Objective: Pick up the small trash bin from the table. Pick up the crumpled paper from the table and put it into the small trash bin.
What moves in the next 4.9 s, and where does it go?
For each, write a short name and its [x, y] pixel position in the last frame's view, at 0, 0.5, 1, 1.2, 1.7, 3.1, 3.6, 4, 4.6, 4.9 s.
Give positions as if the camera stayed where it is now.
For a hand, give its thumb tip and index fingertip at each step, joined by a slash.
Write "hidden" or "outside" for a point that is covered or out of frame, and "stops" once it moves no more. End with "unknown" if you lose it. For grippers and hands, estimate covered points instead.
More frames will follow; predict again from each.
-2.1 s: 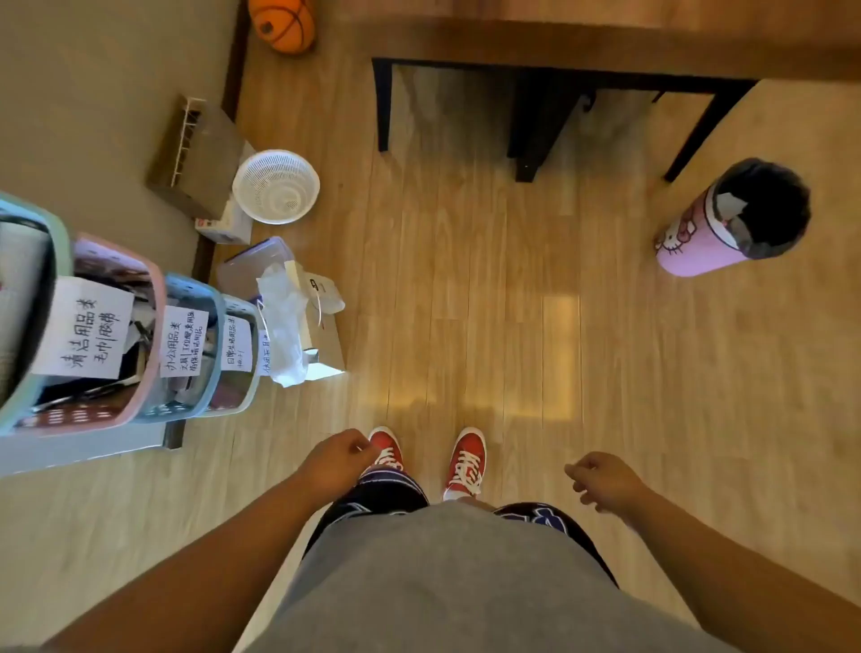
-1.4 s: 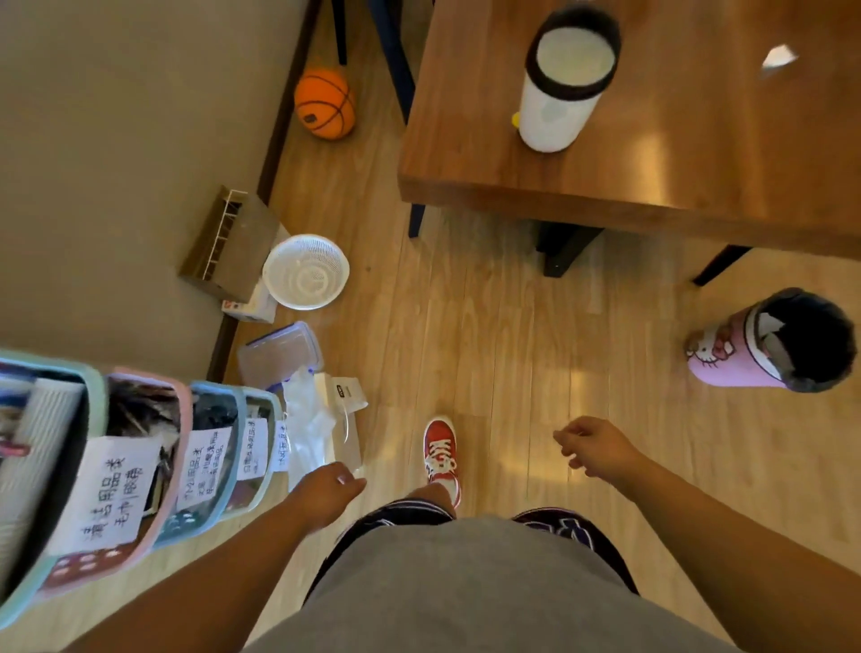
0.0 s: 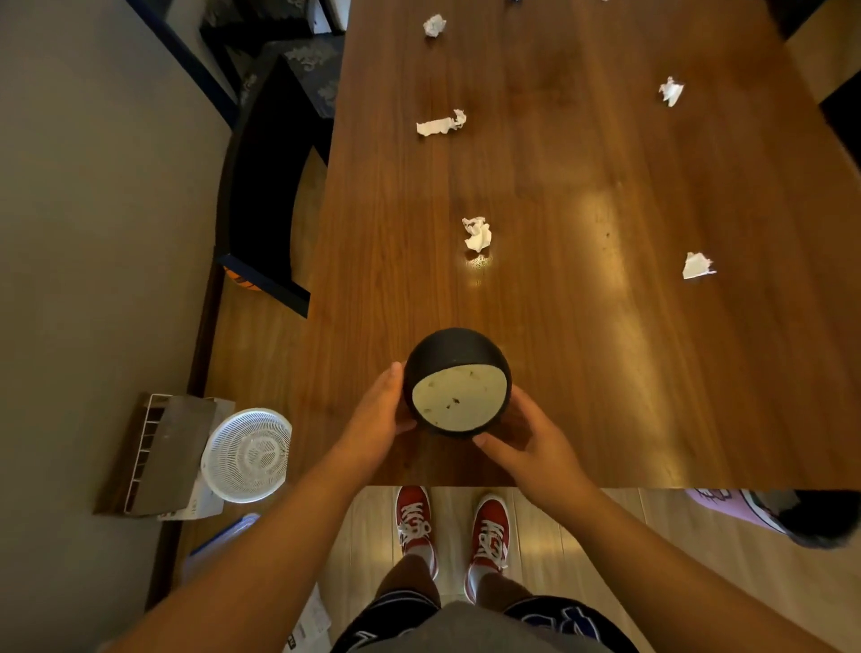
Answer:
small white trash bin with black lid: [457, 382] [434, 385] [392, 368] [421, 338] [587, 282] [638, 256] [389, 266] [336, 245] [354, 228] [370, 232]
crumpled white paper: [478, 234] [478, 234] [478, 234] [478, 234] [478, 234] [478, 234] [478, 234] [478, 234] [527, 54] [373, 126]
left hand: [397, 361]/[424, 360] [426, 450]/[384, 364] [405, 441]/[359, 330] [437, 406]/[386, 302] [617, 339]/[558, 259] [698, 299]/[588, 238] [429, 307]/[354, 252] [367, 295]/[303, 225] [381, 275]/[318, 210] [396, 283]/[342, 205]
right hand: [474, 434]/[490, 374] [471, 416]/[470, 367] [471, 427]/[477, 394] [564, 399]/[566, 396] [704, 292]/[716, 272] [803, 176]/[811, 147] [537, 284]/[541, 269] [479, 250]/[485, 212] [515, 57]/[522, 46] [364, 152]/[380, 96]

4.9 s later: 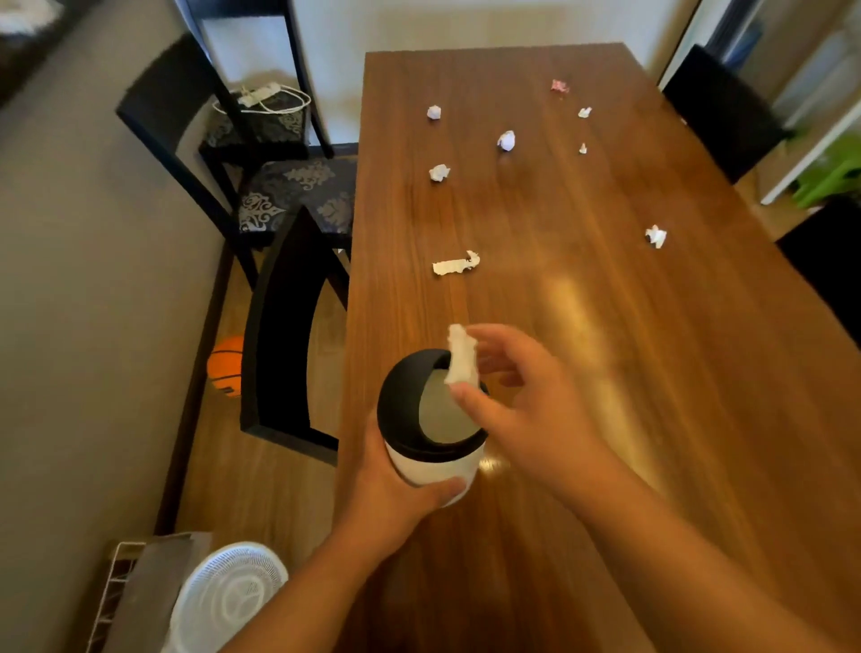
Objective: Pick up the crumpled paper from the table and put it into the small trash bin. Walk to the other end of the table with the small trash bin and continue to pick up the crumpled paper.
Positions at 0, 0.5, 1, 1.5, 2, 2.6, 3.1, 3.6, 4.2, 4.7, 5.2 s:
small white trash bin with black lid: [432, 423] [539, 497] outside outside outside outside outside outside outside outside outside
left hand: [469, 487]/[399, 392] [547, 593]/[504, 448] outside outside outside outside outside outside outside outside outside
right hand: [453, 381]/[467, 326] [715, 651]/[720, 628] outside outside outside outside outside outside outside outside outside

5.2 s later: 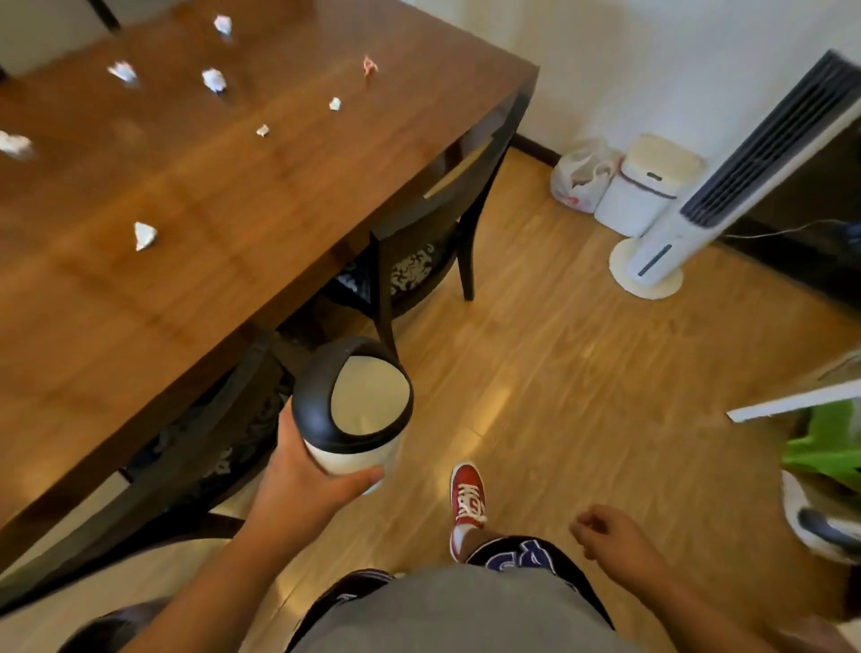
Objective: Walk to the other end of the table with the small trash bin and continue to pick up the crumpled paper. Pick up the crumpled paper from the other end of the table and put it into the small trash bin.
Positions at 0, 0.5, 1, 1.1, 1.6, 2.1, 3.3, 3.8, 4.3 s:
small white trash bin with black lid: [352, 411] [178, 269] outside outside [1, 270] outside outside outside [4, 202]
crumpled white paper: [144, 236] [144, 236] [144, 236] [144, 236] [153, 247] outside hidden hidden hidden
long crumpled paper strip: [13, 143] [13, 143] [13, 143] [13, 143] [13, 143] [13, 143] [8, 144] [62, 176] outside
left hand: [387, 476]/[308, 381] [247, 317]/[129, 275] [45, 278]/outside [49, 280]/outside [69, 268]/outside [57, 253]/outside outside [19, 219]/outside [73, 214]/outside
right hand: [570, 526]/[575, 535] [357, 273]/[356, 266] [170, 233]/[181, 229] [153, 238]/[164, 226] [152, 243]/[155, 248] outside [21, 149]/outside [50, 177]/[43, 170] outside

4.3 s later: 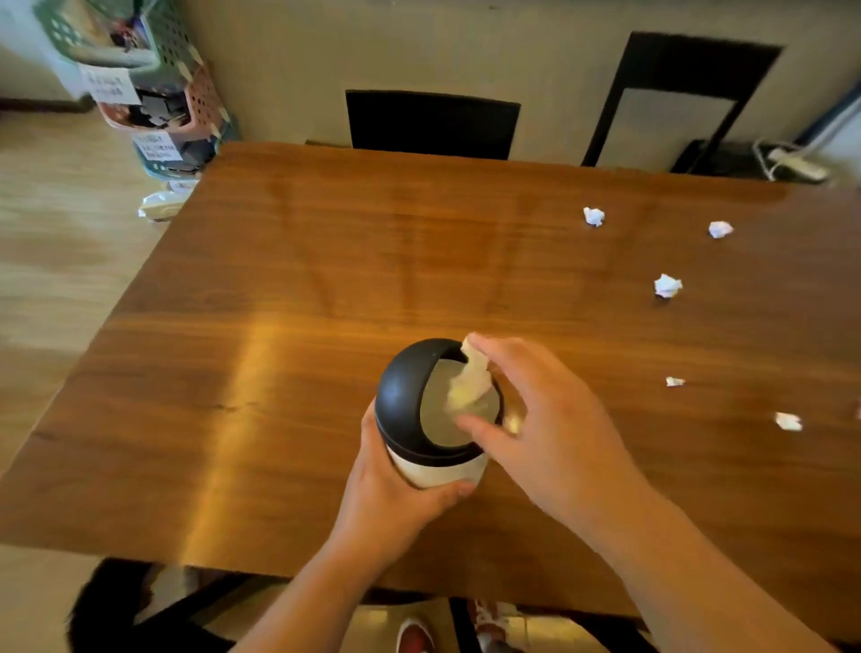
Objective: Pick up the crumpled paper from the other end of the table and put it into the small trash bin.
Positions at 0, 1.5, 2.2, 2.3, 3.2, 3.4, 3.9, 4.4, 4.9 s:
small white trash bin with black lid: [437, 415] [743, 455] [670, 429] [666, 431] [761, 476] [806, 475] outside outside outside
small white paper wad: [788, 421] [758, 419] hidden hidden hidden hidden hidden hidden hidden
left hand: [476, 489]/[398, 387] [783, 523]/[710, 435] [719, 491]/[628, 410] [718, 495]/[625, 413] [832, 558]/[696, 435] outside/[735, 436] outside/[837, 418] outside outside/[838, 412]
right hand: [457, 409]/[467, 334] [761, 419]/[749, 400] [672, 389]/[676, 388] [676, 396]/[683, 395] outside outside outside [860, 414]/[855, 402] outside

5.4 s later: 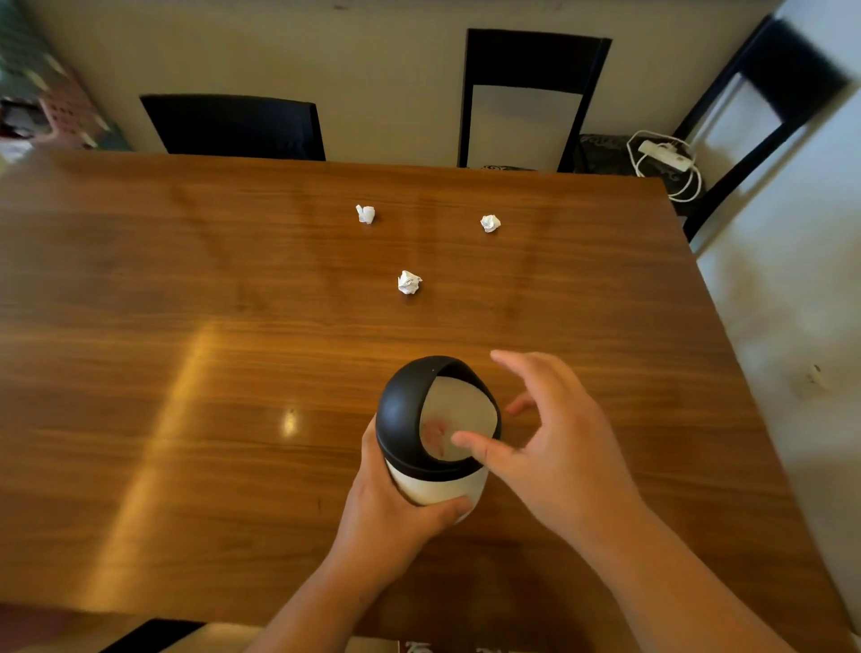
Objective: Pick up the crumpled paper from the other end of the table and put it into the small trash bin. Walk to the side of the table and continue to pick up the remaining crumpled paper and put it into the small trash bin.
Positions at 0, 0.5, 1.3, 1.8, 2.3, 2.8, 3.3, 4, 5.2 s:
small white trash bin with black lid: [439, 434] [618, 565] outside outside outside outside [794, 183] [688, 166] [571, 205]
crumpled pink paper: [435, 434] [620, 571] outside outside outside outside [795, 189] [686, 169] [570, 206]
crumpled white paper ball: [490, 224] [490, 224] [490, 224] [490, 224] [490, 224] [490, 224] [490, 224] [490, 224] [520, 212]
left hand: [474, 507]/[399, 405] outside/[565, 499] outside outside outside outside/[846, 311] [837, 213]/[769, 176] [736, 160]/[660, 181] [605, 188]/[554, 230]
right hand: [453, 439]/[481, 346] outside outside outside outside outside [858, 278]/outside [690, 151]/[684, 152] [524, 216]/[511, 216]

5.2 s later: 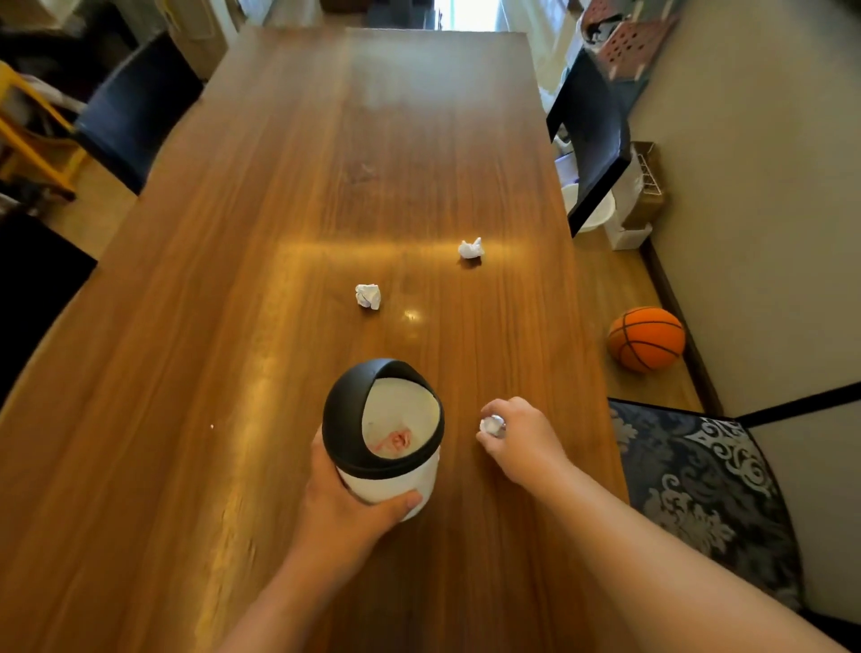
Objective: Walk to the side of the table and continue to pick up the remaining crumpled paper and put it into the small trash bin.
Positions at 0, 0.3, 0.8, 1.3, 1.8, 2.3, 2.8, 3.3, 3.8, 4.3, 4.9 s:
small white trash bin with black lid: [383, 435] [404, 455] [414, 422] [371, 306] [365, 284] [395, 347] [482, 456] [387, 471] [202, 369] [219, 354] [219, 421]
crumpled pink paper: [393, 440] [414, 461] [420, 442] [413, 411] [407, 384] [402, 361] [493, 475] hidden hidden hidden hidden
crumpled white paper ball: [492, 425] [617, 338] hidden hidden hidden hidden hidden hidden hidden hidden hidden
crumpled white paper ball: [471, 249] [471, 249] [471, 249] [471, 249] [462, 256] [488, 347] [691, 352] hidden hidden hidden hidden
crumpled white paper ball: [367, 296] [367, 296] [367, 296] [367, 296] [367, 296] [367, 296] [367, 296] [367, 296] [367, 296] [367, 296] [363, 386]
left hand: [421, 502]/[342, 408] [449, 526]/[360, 425] [457, 486]/[367, 393] [402, 352]/[335, 286] [395, 329]/[332, 269] [430, 392]/[360, 330] [534, 519]/[434, 427] [443, 534]/[342, 444] [235, 424]/[170, 345] [240, 406]/[192, 333] [246, 487]/[195, 395]
right hand: [477, 427]/[479, 411] [596, 341]/[607, 303] [505, 397]/[528, 314] [469, 283]/[484, 267] [456, 258]/[462, 241] [475, 350]/[482, 331] [646, 378]/[683, 294] [504, 476]/[509, 426] [361, 355]/[382, 340] [358, 309]/[367, 272] [347, 398]/[352, 380]

